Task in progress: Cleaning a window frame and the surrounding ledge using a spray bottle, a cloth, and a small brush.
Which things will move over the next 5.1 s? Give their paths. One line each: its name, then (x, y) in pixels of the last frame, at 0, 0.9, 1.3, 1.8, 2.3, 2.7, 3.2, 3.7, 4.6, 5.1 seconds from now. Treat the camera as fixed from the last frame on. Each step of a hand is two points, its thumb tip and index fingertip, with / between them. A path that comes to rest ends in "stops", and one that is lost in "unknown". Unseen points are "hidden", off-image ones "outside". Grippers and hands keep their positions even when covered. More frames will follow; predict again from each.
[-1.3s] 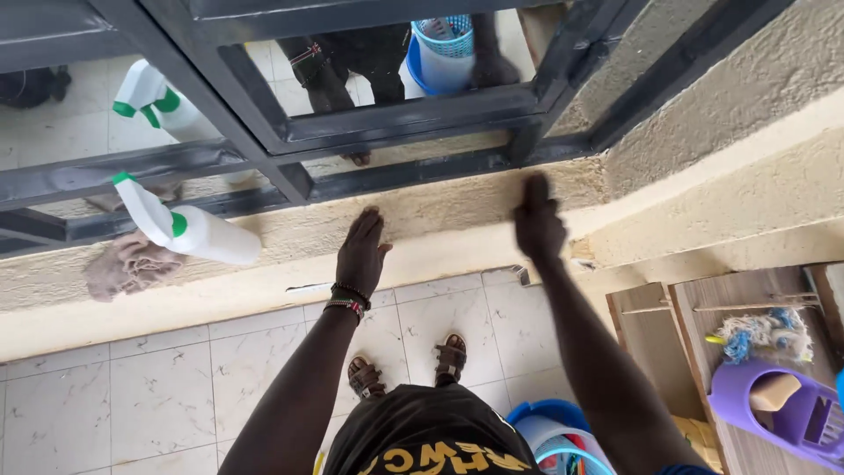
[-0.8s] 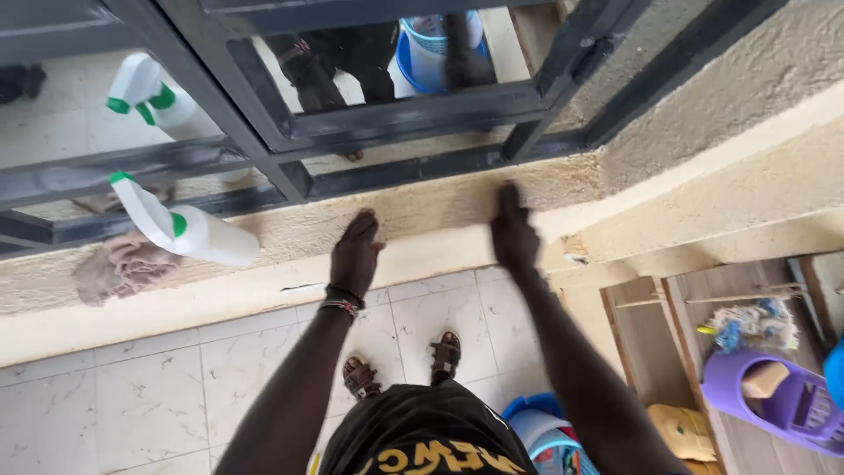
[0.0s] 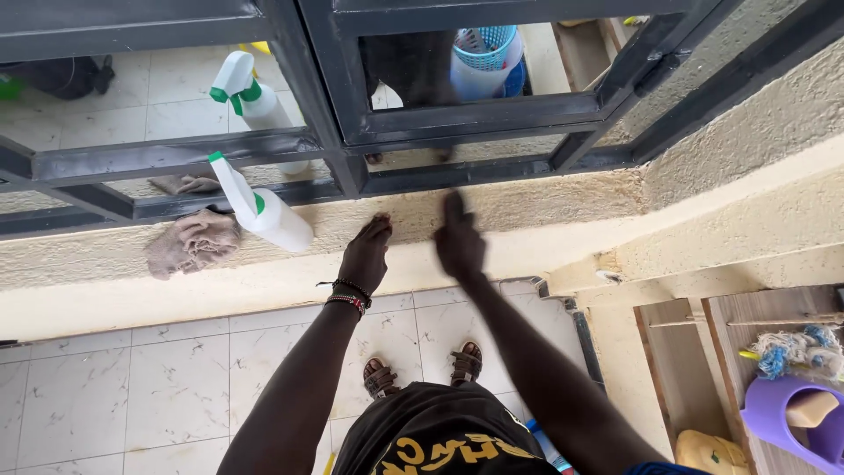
small scrub brush with pink bristles: (454, 211) (624, 202) (627, 197) (604, 196) (640, 191) (606, 188) (582, 197) (646, 200) (538, 314) (579, 408)
left hand: (383, 246)/(391, 227) (465, 240)/(474, 211) (503, 232)/(523, 209) (508, 224)/(524, 210) (514, 224)/(527, 211) (513, 223)/(528, 208) (511, 220)/(528, 204) (511, 219)/(528, 205) (505, 303)/(528, 295) (563, 413)/(598, 411)
right hand: (438, 232)/(453, 189) (602, 210)/(624, 176) (604, 206)/(630, 176) (585, 211)/(606, 176) (620, 200)/(648, 171) (581, 195)/(617, 168) (567, 214)/(589, 180) (620, 209)/(650, 182) (553, 311)/(534, 302) (587, 413)/(569, 398)

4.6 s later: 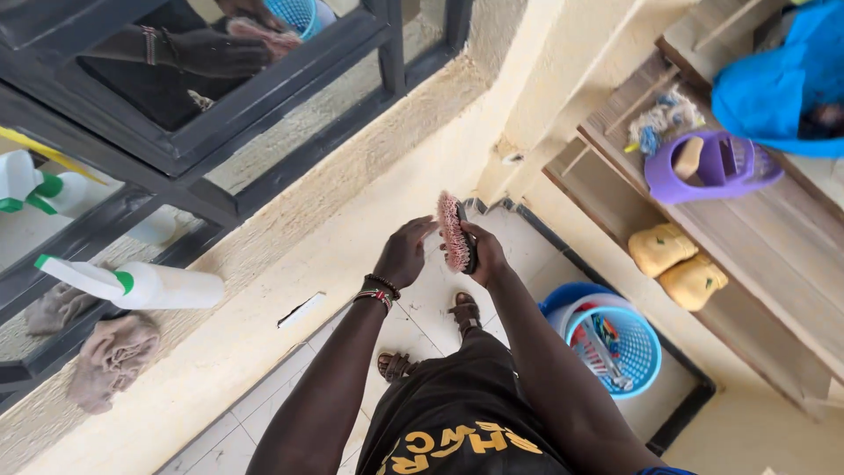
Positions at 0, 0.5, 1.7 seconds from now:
small scrub brush with pink bristles: (456, 234) (538, 288) (648, 368)
left hand: (417, 243)/(432, 225) (524, 301)/(549, 280) (618, 384)/(633, 377)
right hand: (466, 223)/(448, 226) (546, 288)/(527, 285) (638, 378)/(626, 380)

